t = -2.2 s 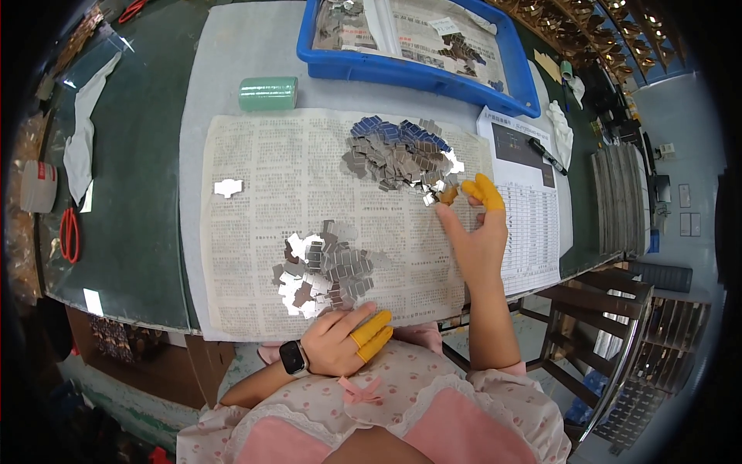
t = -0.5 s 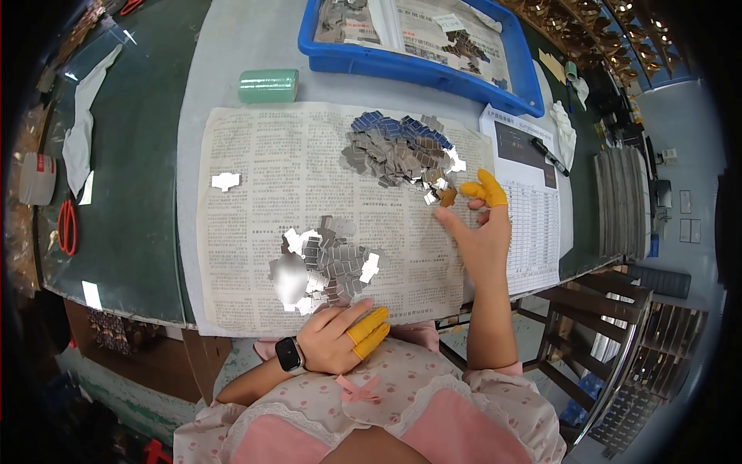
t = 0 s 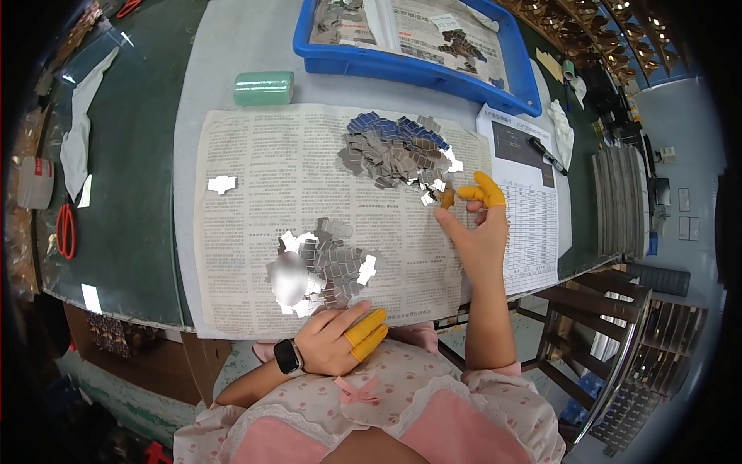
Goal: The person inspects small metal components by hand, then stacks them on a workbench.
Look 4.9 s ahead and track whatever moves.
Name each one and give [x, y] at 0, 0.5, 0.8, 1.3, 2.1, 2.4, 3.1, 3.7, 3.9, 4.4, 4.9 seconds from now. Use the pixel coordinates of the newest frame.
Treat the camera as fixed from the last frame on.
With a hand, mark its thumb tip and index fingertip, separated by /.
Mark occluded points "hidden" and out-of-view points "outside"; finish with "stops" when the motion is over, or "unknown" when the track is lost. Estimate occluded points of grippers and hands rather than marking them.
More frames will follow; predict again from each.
small flat metal plate: [446, 198] [413, 239] hidden hidden hidden hidden hidden hidden hidden hidden hidden
small flat metal plate: hidden hidden [442, 197] [447, 211] [397, 256] stops
small flat metal plate: hidden hidden hidden hidden [443, 198] [448, 208] [411, 247] [411, 247] [411, 247] [411, 247] hidden
small flat metal plate: hidden hidden hidden hidden hidden hidden [439, 202] [438, 203] [443, 203] [437, 222] hidden
right hand: [432, 208]/[468, 171] [410, 237]/[440, 184] [430, 203]/[460, 169] [444, 218]/[467, 184] [433, 205]/[463, 172] [440, 218]/[471, 184] [437, 208]/[463, 169] [425, 208]/[457, 171] [429, 210]/[459, 176] [435, 228]/[449, 179] [404, 240]/[420, 184]

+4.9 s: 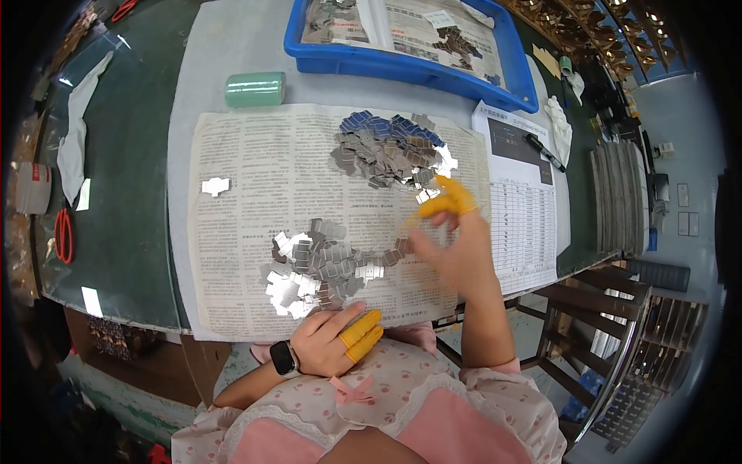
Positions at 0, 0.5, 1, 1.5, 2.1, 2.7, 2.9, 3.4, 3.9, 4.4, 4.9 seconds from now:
small flat metal plate: hidden [433, 195] [446, 206] hidden hidden hidden hidden hidden hidden hidden hidden
small flat metal plate: hidden hidden hidden hidden [431, 184] [426, 213] hidden hidden hidden hidden hidden
small flat metal plate: hidden hidden hidden hidden hidden hidden hidden hidden [446, 180] [427, 242] [427, 242]
small flat metal plate: hidden hidden hidden hidden hidden hidden hidden hidden hidden [448, 165] [458, 181]
right hand: [400, 239]/[415, 182] [415, 205]/[456, 163] [442, 225]/[478, 176] [408, 230]/[439, 169] [417, 206]/[446, 157] [428, 222]/[453, 175] [409, 229]/[426, 174] [401, 233]/[412, 176] [441, 192]/[466, 155] [454, 176]/[472, 138] [455, 188]/[474, 148]

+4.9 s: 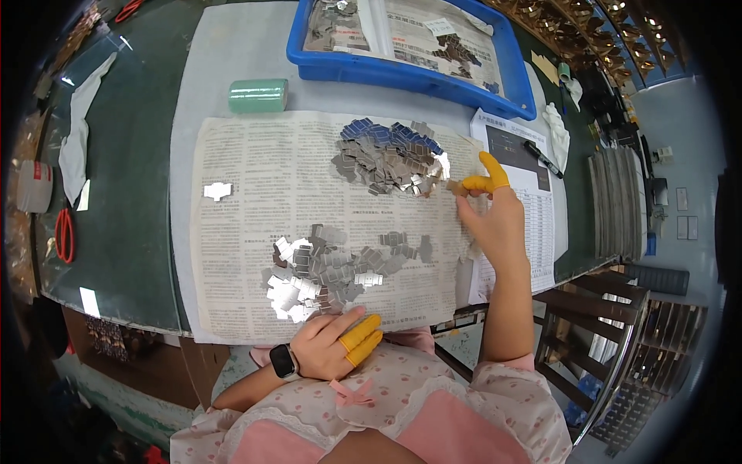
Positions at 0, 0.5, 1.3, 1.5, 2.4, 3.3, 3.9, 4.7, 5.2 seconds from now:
small flat metal plate: hidden hidden hidden hidden hidden hidden hidden [440, 185] [450, 208]
right hand: [454, 195]/[473, 155] [452, 203]/[475, 163] [414, 193]/[433, 162] [415, 192]/[434, 166] [411, 189]/[437, 157] [425, 231]/[448, 180] [419, 191]/[444, 161] [441, 194]/[472, 157] [437, 217]/[471, 175]

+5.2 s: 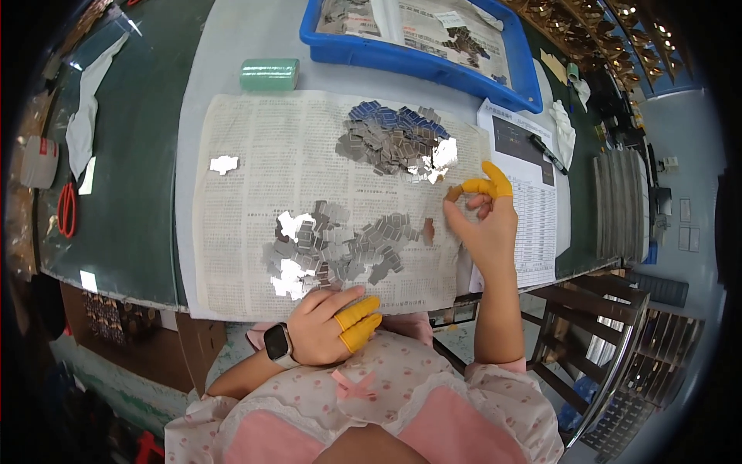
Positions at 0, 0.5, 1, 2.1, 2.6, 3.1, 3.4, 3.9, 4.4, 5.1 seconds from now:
pile of silver metal plates: [334, 249] [330, 240] [311, 244] [323, 238] stops
small stack of metal plates: hidden hidden hidden hidden hidden hidden hidden [286, 215] [270, 224] [245, 264]
left hand: [359, 322]/[367, 310] [329, 315]/[330, 294] [288, 279]/[259, 222] [309, 271]/[290, 196] [304, 279]/[277, 208] [294, 267]/[271, 216] [288, 255]/[279, 216] [271, 248]/[247, 204] [254, 238]/[236, 205] [200, 214]/[259, 206]
right hand: [440, 202]/[475, 163] [349, 268]/[358, 202] [311, 281]/[315, 200] [332, 255]/[310, 183] [332, 255]/[317, 184] [327, 242]/[318, 190] [338, 221]/[334, 189] [289, 215]/[288, 170] [279, 230]/[268, 168] [277, 243]/[260, 180]

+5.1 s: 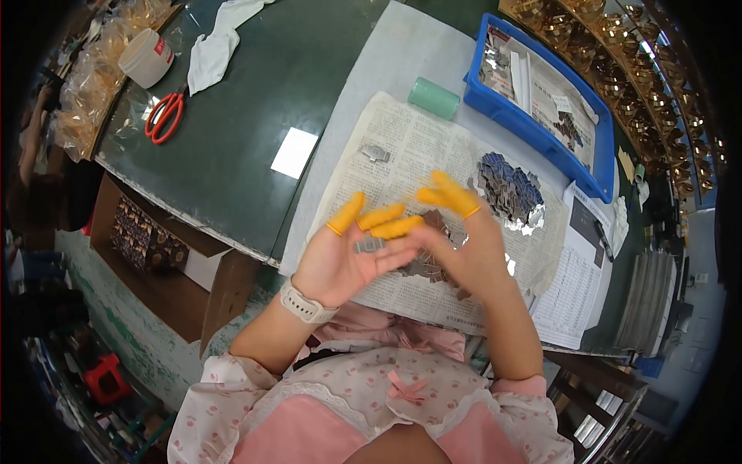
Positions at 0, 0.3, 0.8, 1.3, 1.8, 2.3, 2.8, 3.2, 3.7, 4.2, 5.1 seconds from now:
pile of silver metal plates: [429, 253] [418, 249] [416, 251] [421, 251] [426, 251] [390, 244] stops
small stack of metal plates: [370, 245] [351, 233] [352, 232] [358, 233] [364, 235] [386, 251] [394, 261] [374, 256] [359, 255] [350, 258] hidden
left hand: [349, 186]/[399, 202] [325, 178]/[372, 185] [327, 178]/[372, 183] [335, 178]/[378, 185] [341, 180]/[383, 188] [362, 194]/[408, 201] [370, 202]/[413, 208] [344, 202]/[386, 206] [329, 265]/[321, 226] [327, 266]/[329, 248] [363, 275]/[374, 265]
right hand: [405, 238]/[416, 182] [411, 250]/[423, 194] [415, 246]/[422, 216] [422, 252]/[438, 222] [419, 249]/[437, 226] [392, 261]/[410, 232] [395, 267]/[388, 241] [377, 258]/[368, 235] [359, 262]/[355, 238] [386, 259]/[392, 234] [381, 289]/[384, 261]

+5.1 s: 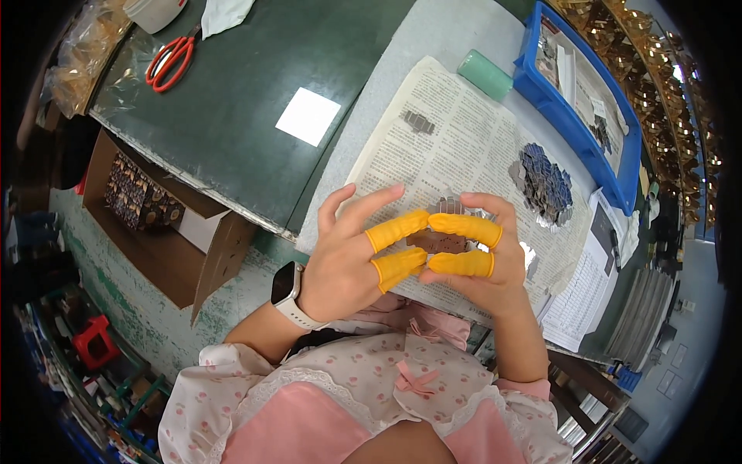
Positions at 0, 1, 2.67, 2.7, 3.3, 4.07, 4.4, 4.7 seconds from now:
small stack of metal plates: hidden [376, 239] [408, 232] [408, 231] [379, 239] [411, 254] [429, 255] hidden
left hand: [397, 261]/[411, 252] [355, 251]/[354, 219] [391, 252]/[392, 217] [391, 251]/[393, 217] [347, 245]/[365, 216] [382, 266]/[393, 238] [399, 262]/[407, 246] [394, 262]/[397, 254]
right hand: [415, 279]/[425, 250] [415, 250]/[423, 214] [405, 251]/[410, 233] [404, 252]/[410, 233] [389, 249]/[392, 231] [414, 264]/[420, 239] [432, 270]/[441, 243] [429, 272]/[438, 246]

